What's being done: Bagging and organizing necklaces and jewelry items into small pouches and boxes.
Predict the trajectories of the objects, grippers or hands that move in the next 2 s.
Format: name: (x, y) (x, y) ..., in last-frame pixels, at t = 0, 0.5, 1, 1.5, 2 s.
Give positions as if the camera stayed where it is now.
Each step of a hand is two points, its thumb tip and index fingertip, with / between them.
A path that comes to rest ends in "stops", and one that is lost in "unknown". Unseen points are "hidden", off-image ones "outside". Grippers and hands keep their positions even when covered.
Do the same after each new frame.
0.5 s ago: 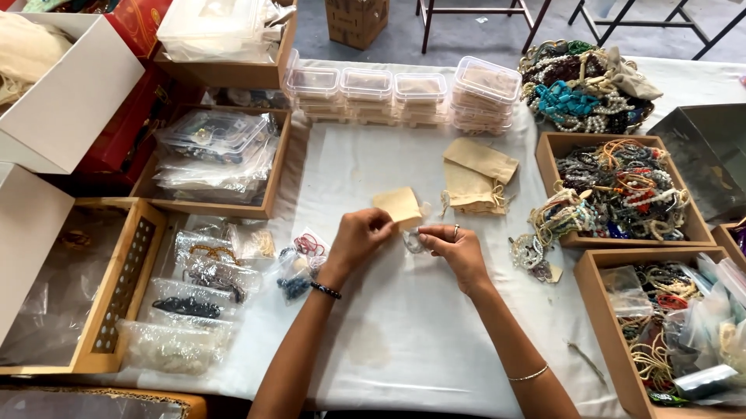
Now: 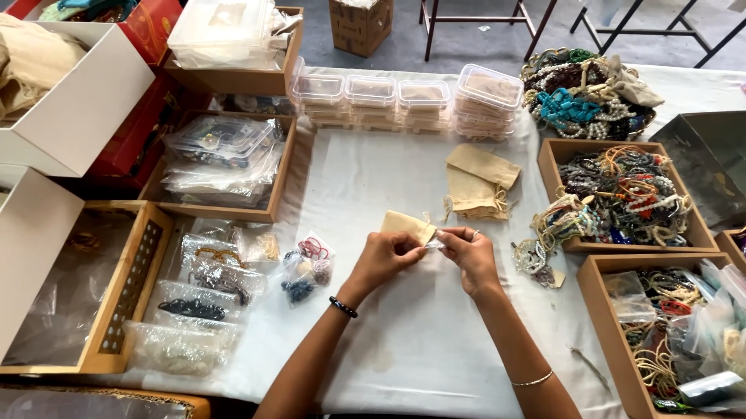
beige drawstring pouch: (407, 227) (402, 226) (422, 219) (423, 221) (422, 251)
left hand: (420, 250)/(419, 246) (424, 246)/(423, 240) (433, 241)/(416, 229) (414, 232)/(409, 224) (415, 241)/(425, 237)
right hand: (440, 233)/(441, 232) (433, 239)/(440, 223) (430, 240)/(431, 233) (424, 245)/(424, 239) (424, 243)/(435, 217)

